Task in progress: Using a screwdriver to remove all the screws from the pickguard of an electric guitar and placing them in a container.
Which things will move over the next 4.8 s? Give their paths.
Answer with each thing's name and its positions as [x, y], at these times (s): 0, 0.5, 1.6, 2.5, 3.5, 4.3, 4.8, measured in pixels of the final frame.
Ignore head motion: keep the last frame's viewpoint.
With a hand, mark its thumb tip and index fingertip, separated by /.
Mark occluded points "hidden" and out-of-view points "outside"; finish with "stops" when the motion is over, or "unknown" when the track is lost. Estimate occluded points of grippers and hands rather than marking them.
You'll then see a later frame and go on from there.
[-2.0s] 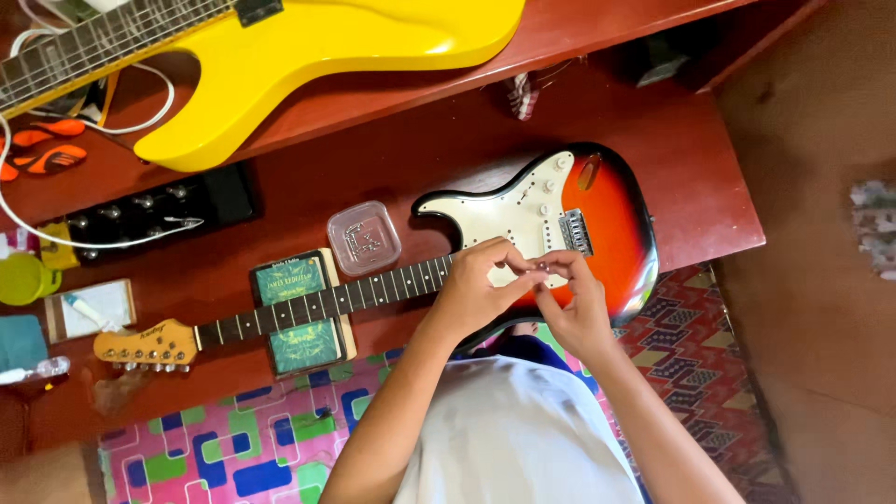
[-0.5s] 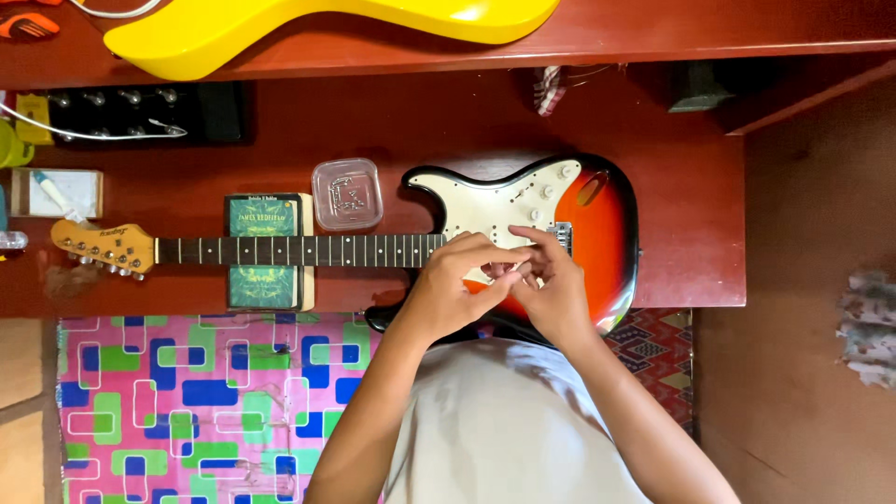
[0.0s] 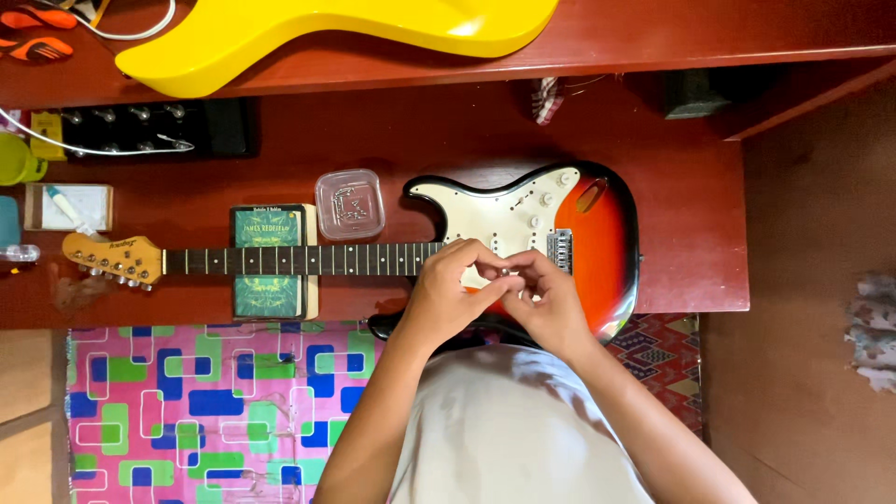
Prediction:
red-handled screwdriver: [505, 273] [506, 287] [525, 294] [450, 238] [521, 200] [511, 181] [510, 185]
left hand: [511, 282]/[506, 267] [528, 295]/[505, 266] [482, 290]/[484, 295] [351, 225]/[345, 222] [484, 210]/[486, 212] [505, 176]/[519, 152] [518, 183]/[495, 179]
right hand: [505, 293]/[500, 264] [495, 292]/[496, 283] [518, 301]/[513, 288] [440, 237]/[439, 233] [527, 193]/[524, 196] [503, 189]/[505, 182] [497, 194]/[499, 182]

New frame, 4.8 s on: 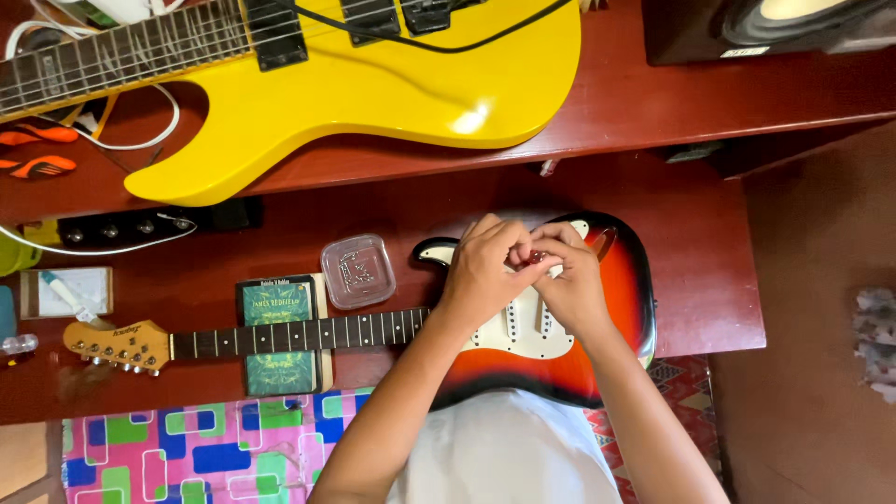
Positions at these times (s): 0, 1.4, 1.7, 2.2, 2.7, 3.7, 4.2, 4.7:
left hand: [543, 259]/[522, 259] [541, 261]/[538, 235] [557, 267]/[539, 249] [539, 266]/[546, 246] [554, 275]/[546, 260] [549, 264]/[547, 231] [536, 266]/[552, 248] [526, 273]/[532, 259]
right hand: [518, 263]/[519, 251] [519, 258]/[524, 231] [516, 267]/[520, 253] [531, 265]/[528, 233] [533, 276]/[534, 252] [522, 260]/[526, 238] [533, 264]/[548, 231] [525, 272]/[527, 253]

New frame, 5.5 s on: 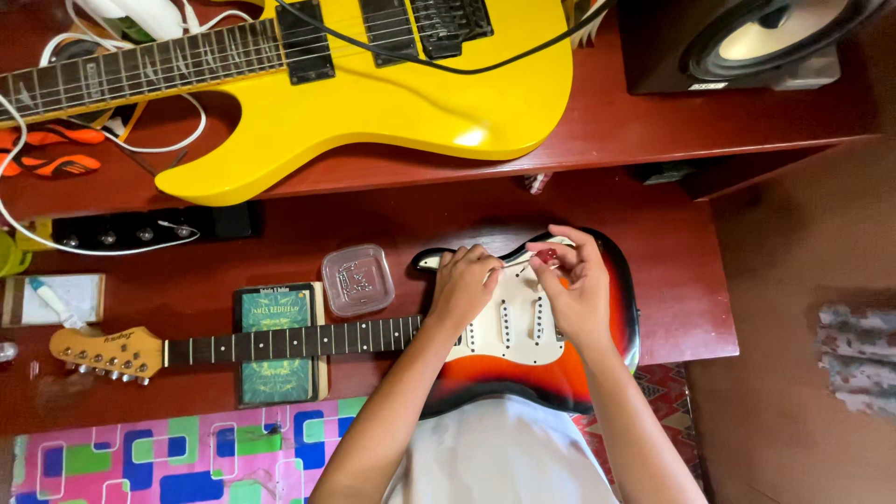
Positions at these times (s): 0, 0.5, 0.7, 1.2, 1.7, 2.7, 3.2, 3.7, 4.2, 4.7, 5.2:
red-handled screwdriver: [535, 258] [544, 254] [542, 259] [565, 244] [566, 278] [394, 294] [396, 299] [511, 373] [597, 339] stops
left hand: [498, 274]/[500, 270] [505, 268]/[499, 271] [502, 270]/[497, 271] [501, 276]/[497, 275] [406, 304]/[405, 303] [334, 290]/[328, 280] [342, 297]/[331, 289] [352, 311]/[340, 296] [531, 353]/[535, 345] [550, 339]/[554, 337] [552, 340]/[555, 341]
right hand: [532, 261]/[548, 226] [554, 260]/[558, 234] [541, 264]/[545, 249] [572, 245]/[566, 229] [563, 281]/[551, 275] [387, 303]/[400, 299] [389, 309]/[400, 299] [501, 379]/[499, 368] [605, 332]/[593, 342] [594, 334]/[591, 339] [587, 339]/[591, 341]

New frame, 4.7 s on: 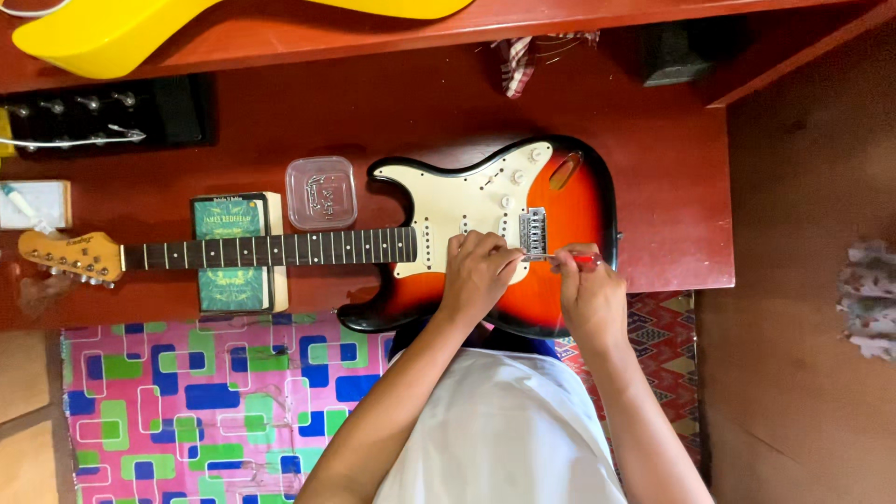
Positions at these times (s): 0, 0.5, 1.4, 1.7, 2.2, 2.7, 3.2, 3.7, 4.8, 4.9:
red-handled screwdriver: [567, 259] [562, 259] [557, 259] [552, 251] [547, 245] [541, 251] [542, 245] [541, 251] [543, 240] [543, 238]
left hand: [517, 259]/[521, 257] [519, 260]/[521, 261] [553, 265]/[577, 251] [554, 254]/[563, 241] [543, 249]/[558, 236] [548, 255]/[558, 238] [561, 256]/[565, 230] [557, 265]/[560, 244] [554, 253]/[545, 239] [554, 255]/[548, 239]
right hand: [560, 252]/[559, 259] [550, 256]/[557, 260] [556, 272]/[551, 264] [544, 263]/[554, 244] [536, 253]/[545, 227] [539, 256]/[548, 245] [551, 254]/[556, 245] [550, 258]/[559, 253] [548, 245]/[553, 239] [550, 244]/[556, 223]

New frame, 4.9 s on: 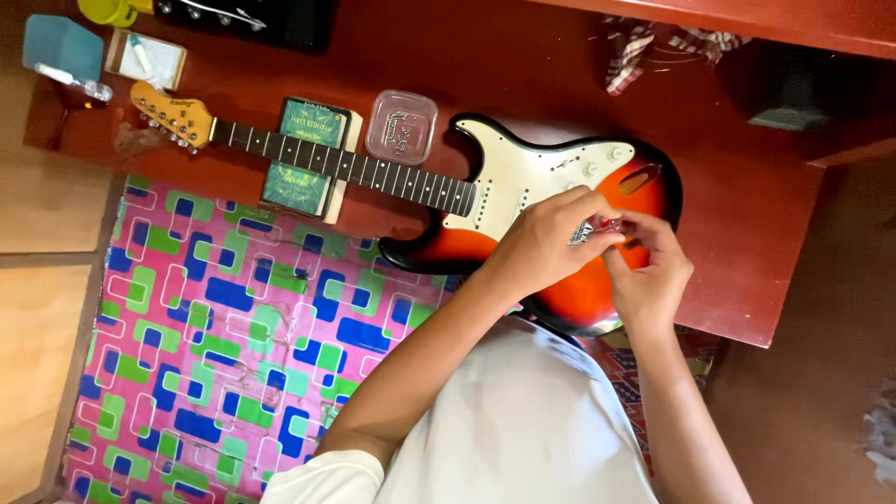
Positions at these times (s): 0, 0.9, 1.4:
left hand: [612, 241]/[613, 223] [626, 248]/[643, 229] [614, 238]/[610, 224]
right hand: [607, 237]/[621, 217] [608, 253]/[628, 248] [600, 245]/[613, 235]

